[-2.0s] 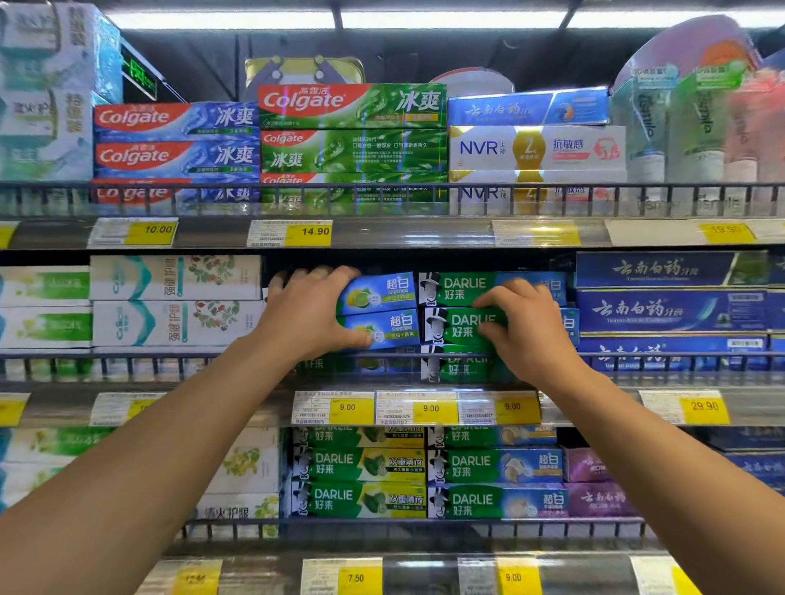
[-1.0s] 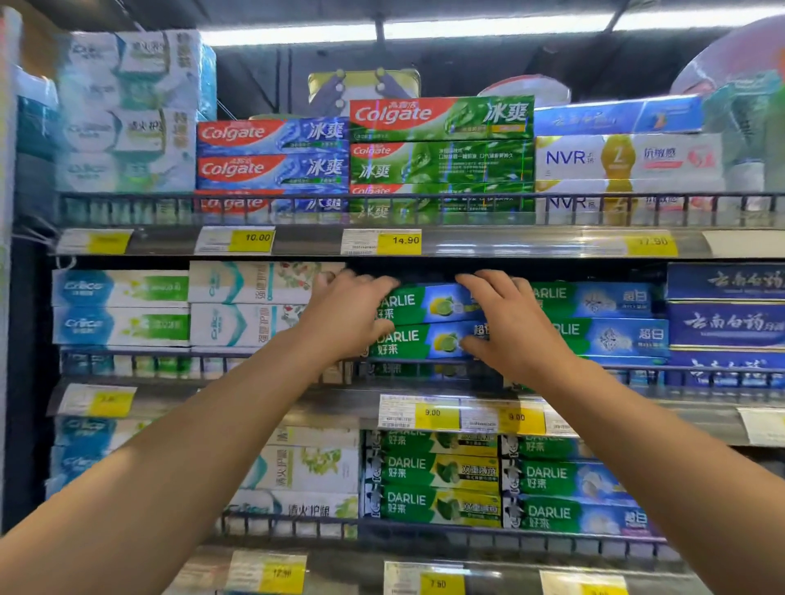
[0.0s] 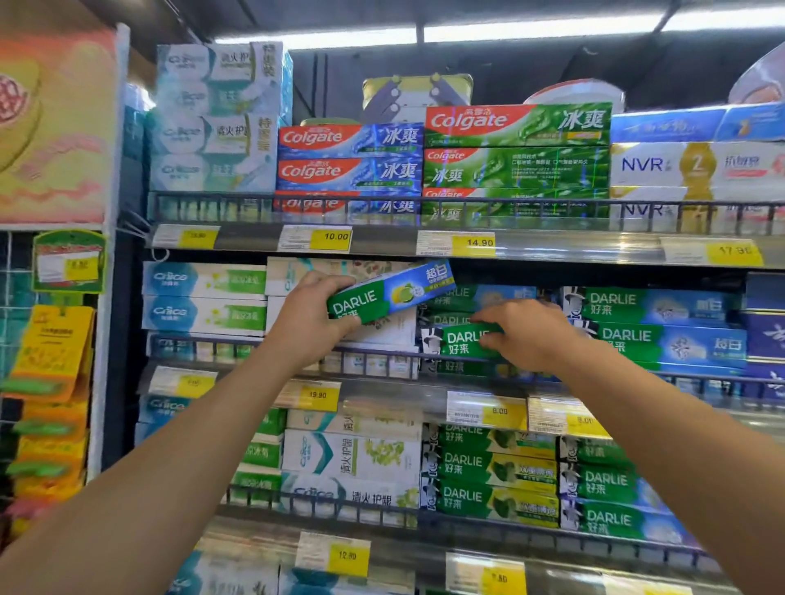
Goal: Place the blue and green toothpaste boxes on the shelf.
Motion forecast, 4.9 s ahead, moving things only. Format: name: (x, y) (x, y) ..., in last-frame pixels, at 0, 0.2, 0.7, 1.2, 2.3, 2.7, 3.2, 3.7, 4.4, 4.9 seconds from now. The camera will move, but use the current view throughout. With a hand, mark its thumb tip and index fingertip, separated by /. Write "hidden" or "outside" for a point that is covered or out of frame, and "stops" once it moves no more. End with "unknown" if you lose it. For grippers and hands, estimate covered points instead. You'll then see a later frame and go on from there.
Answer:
green and blue Darlie lime toothpaste box: (384, 296) (378, 296) (386, 309) (401, 308) (485, 331) (492, 332) (492, 332) (494, 332) (520, 340) (558, 362)
green and blue Darlie lime toothpaste box: (482, 342) (480, 346) (468, 348) (472, 369) (483, 370) stops
left hand: (357, 318)/(352, 276) (353, 318)/(348, 277) (361, 326)/(361, 284) (375, 323)/(377, 286) (459, 334)/(466, 301) (454, 334)/(444, 293) (447, 332)/(433, 300) (444, 325)/(434, 299) (461, 334)/(444, 299) (672, 572)/(607, 479)
right hand: (475, 335)/(469, 314) (471, 336)/(462, 319) (463, 344)/(454, 326) (479, 362)/(466, 342) (535, 344)/(528, 314) (546, 339)/(534, 310) (543, 338)/(532, 309) (548, 335)/(536, 308) (568, 371)/(560, 324) outside/(718, 522)

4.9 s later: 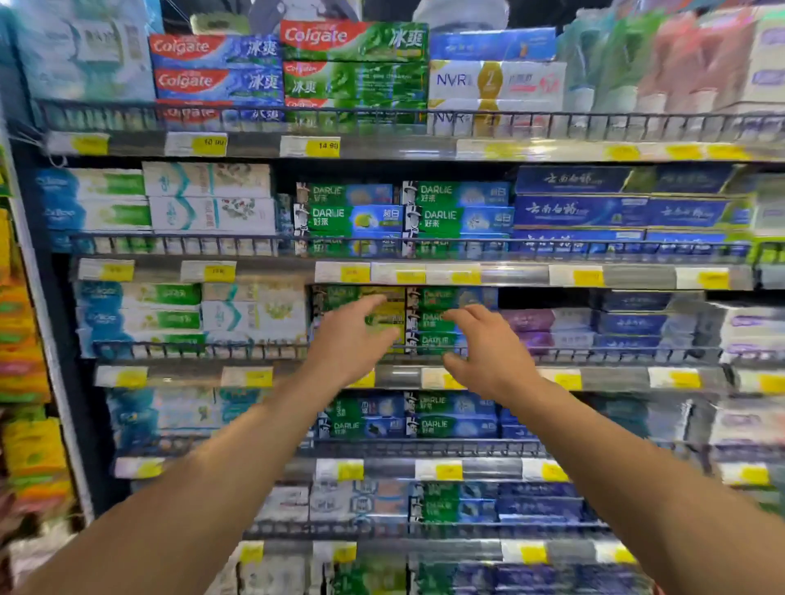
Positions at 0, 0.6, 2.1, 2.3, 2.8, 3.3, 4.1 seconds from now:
left hand: (399, 325)/(384, 291) outside outside outside outside outside outside
right hand: (441, 352)/(446, 310) outside outside outside outside outside outside

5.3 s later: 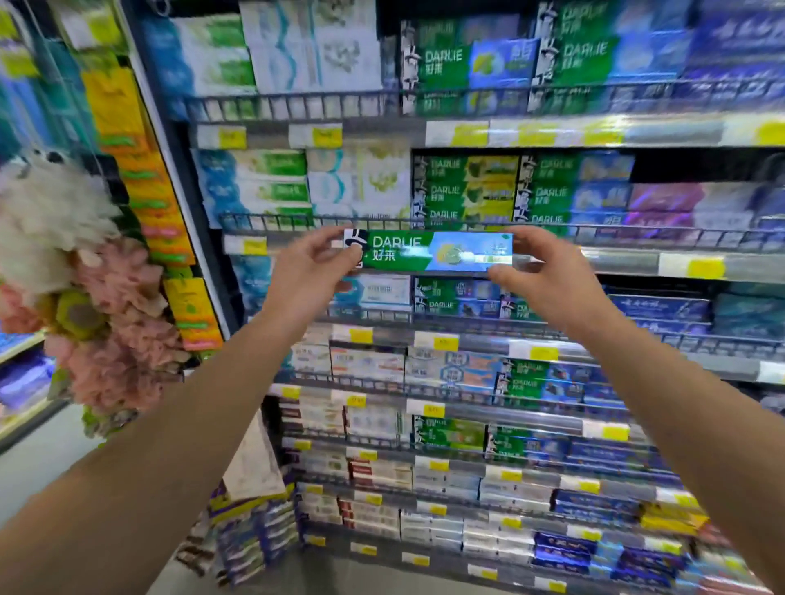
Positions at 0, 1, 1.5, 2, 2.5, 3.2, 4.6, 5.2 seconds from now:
green and blue Darlie lime toothpaste box: (428, 252) (472, 12) (477, 29) (473, 28) stops
left hand: (357, 247)/(354, 225) (408, 9)/outside (420, 22)/outside (416, 20)/(407, 2) (417, 19)/outside (480, 40)/(483, 4) (556, 58)/(562, 36) (548, 54)/(547, 36)
right hand: (489, 267)/(495, 234) (520, 24)/outside (521, 33)/outside (520, 29)/outside (527, 26)/outside (580, 41)/outside (615, 66)/(617, 40) (640, 59)/(645, 36)

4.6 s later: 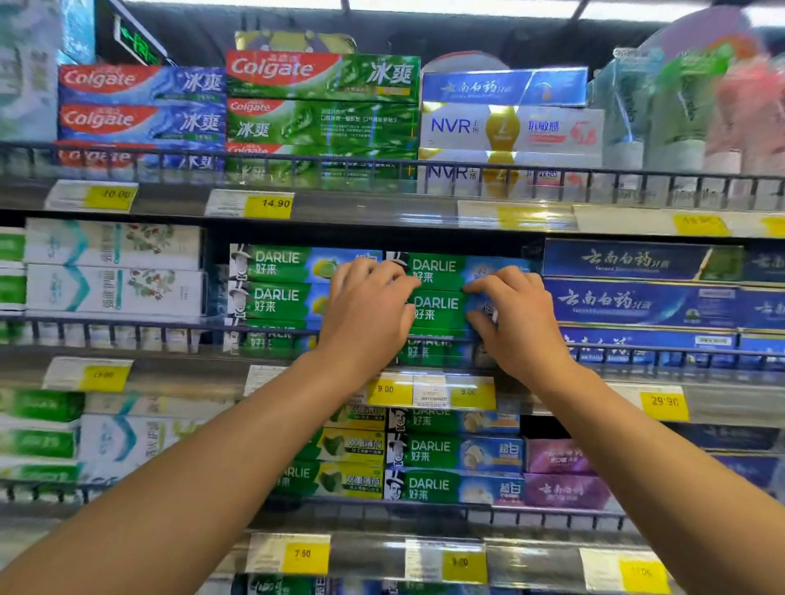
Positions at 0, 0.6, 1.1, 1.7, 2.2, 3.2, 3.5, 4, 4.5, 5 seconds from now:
left hand: (405, 304)/(410, 283) (396, 299)/(395, 281) (396, 290)/(396, 256) (407, 269)/(402, 236) (395, 261)/(403, 244) (400, 353)/(394, 302) (406, 474)/(393, 392) unknown
right hand: (472, 315)/(469, 291) (495, 312)/(496, 291) (490, 289)/(491, 260) (486, 271)/(484, 254) (494, 269)/(490, 253) (476, 369)/(481, 328) (501, 512)/(507, 438) unknown

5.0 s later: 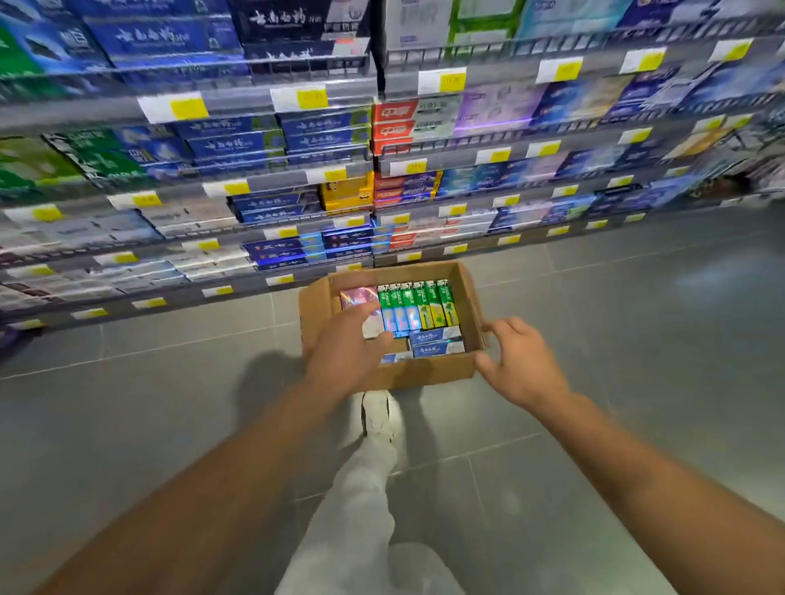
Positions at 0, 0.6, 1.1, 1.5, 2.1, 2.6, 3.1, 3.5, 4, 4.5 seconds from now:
green and yellow Darlie toothpaste box: (448, 303) (448, 303) (448, 303) (446, 298) (445, 304) (433, 302) (411, 312) (401, 306) (395, 298) (387, 287)
green and yellow Darlie toothpaste box: (435, 304) (435, 304) (435, 304) (435, 304) (435, 304) (435, 304) (435, 304) (434, 305) (440, 298) (452, 286)
left hand: (391, 331)/(380, 302) (429, 279)/(418, 270) (422, 308)/(414, 302) (405, 313)/(398, 307) (412, 314)/(406, 308) (417, 306)/(407, 300) (398, 304)/(391, 295) (385, 302)/(378, 293) (382, 296)/(374, 290) (371, 278)/(357, 268)
right hand: (476, 350)/(483, 326) (478, 309)/(481, 302) (446, 321)/(448, 314) (434, 328)/(446, 307) (435, 323)/(452, 312) (440, 323)/(445, 309) (433, 327)/(435, 306) (427, 325)/(440, 323) (440, 307)/(450, 301) (466, 286)/(472, 275)

